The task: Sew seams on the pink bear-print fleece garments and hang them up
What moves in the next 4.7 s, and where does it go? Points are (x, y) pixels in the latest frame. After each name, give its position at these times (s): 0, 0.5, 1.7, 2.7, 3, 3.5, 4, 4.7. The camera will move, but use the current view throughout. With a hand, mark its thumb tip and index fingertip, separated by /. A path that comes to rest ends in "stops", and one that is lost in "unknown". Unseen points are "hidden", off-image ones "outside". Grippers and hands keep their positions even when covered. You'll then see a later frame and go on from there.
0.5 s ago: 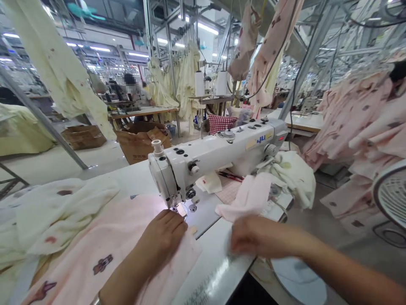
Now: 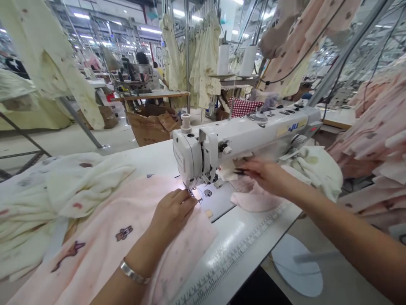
pink bear-print fleece garment: (130, 241) (132, 239) (130, 243) (130, 242) (130, 241) (130, 242) (130, 237) (139, 235)
small black thread snips: (242, 172) hidden (199, 194) (200, 193) (201, 193) (200, 192) (214, 185) (228, 181)
left hand: (194, 202)/(197, 203) (193, 201)/(195, 203) (186, 195)/(186, 202) (186, 194)/(187, 202) (186, 195)/(186, 201) (187, 194)/(187, 201) (187, 197)/(185, 204) (194, 227)/(196, 223)

